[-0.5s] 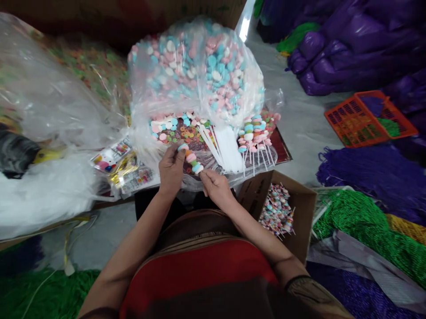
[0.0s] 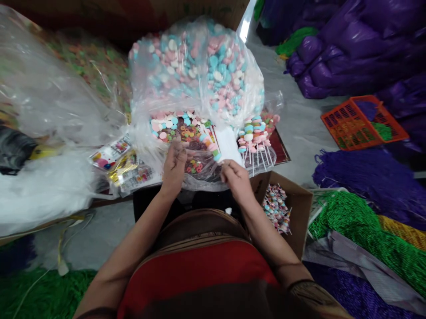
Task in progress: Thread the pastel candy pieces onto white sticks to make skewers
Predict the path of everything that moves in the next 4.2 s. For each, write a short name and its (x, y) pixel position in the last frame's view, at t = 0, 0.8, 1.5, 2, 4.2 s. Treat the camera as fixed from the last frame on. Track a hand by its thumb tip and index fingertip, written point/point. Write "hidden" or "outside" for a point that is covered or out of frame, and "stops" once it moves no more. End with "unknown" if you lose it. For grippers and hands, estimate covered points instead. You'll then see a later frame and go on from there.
white skewer stick: hidden (208, 136) (200, 139) (194, 155) hidden
left hand: (185, 150)/(184, 139) (186, 154)/(186, 150) (184, 147)/(189, 142) (189, 151)/(191, 146) (136, 125)/(144, 110)
right hand: (221, 162)/(217, 167) (212, 142)/(214, 141) (204, 151)/(206, 152) (193, 164)/(196, 162) (149, 144)/(142, 122)

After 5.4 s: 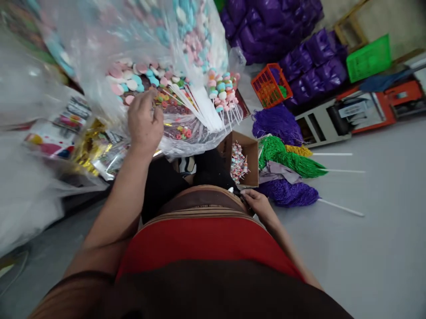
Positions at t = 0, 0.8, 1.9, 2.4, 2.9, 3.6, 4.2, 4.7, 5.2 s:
white power bank: (231, 190) (228, 185) (225, 182) (224, 182) (224, 181) (230, 181) (232, 183) (240, 190) (250, 192)
left hand: (160, 108)/(155, 91) (145, 107)/(141, 90) (136, 108)/(134, 93) (135, 106)/(130, 90) (166, 115)/(171, 99) (210, 166)/(208, 165) (210, 167)/(210, 167) (208, 170)/(208, 170) (208, 169)/(207, 170)
right hand: (241, 190)/(242, 196) (228, 191)/(227, 176) (226, 189)/(226, 172) (226, 187)/(226, 184) (221, 183)/(221, 174) (229, 182)/(228, 177) (229, 182)/(225, 174) (247, 191)/(240, 184) (261, 193)/(256, 191)

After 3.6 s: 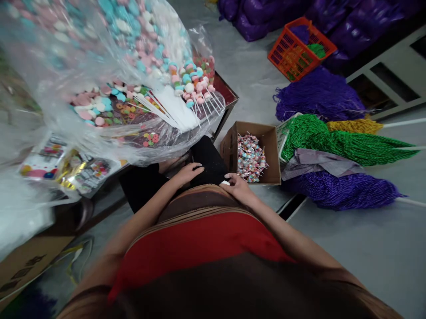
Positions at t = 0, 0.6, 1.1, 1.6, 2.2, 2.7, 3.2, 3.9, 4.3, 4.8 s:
white power bank: (226, 183) (229, 184) (239, 192) (257, 194) (250, 187) (243, 195) (240, 197) (234, 197) (231, 195) (230, 192)
left hand: (202, 168)/(203, 166) (202, 169)/(203, 168) (201, 172)/(203, 172) (201, 171)/(202, 171) (203, 170)/(205, 170) (217, 177)/(221, 171) (223, 187)/(229, 177) (224, 182)/(225, 180) (224, 174)/(219, 179) (230, 166)/(237, 161)
right hand: (220, 184)/(224, 177) (222, 183)/(221, 174) (242, 193)/(238, 185) (267, 195)/(264, 191) (258, 191)/(256, 183) (251, 203)/(246, 190) (247, 208)/(242, 192) (243, 195)/(237, 187) (236, 152)/(237, 131) (287, 145)/(286, 144)

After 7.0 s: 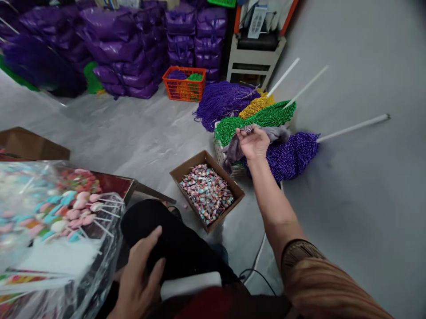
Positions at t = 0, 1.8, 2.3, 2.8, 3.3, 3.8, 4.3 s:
purple checked cloth: (253, 142) (172, 151) (122, 192) (88, 223) (64, 215) (150, 193) (141, 189)
left hand: (158, 254)/(158, 232) (20, 197)/(38, 208) (16, 314)/(63, 231) unknown

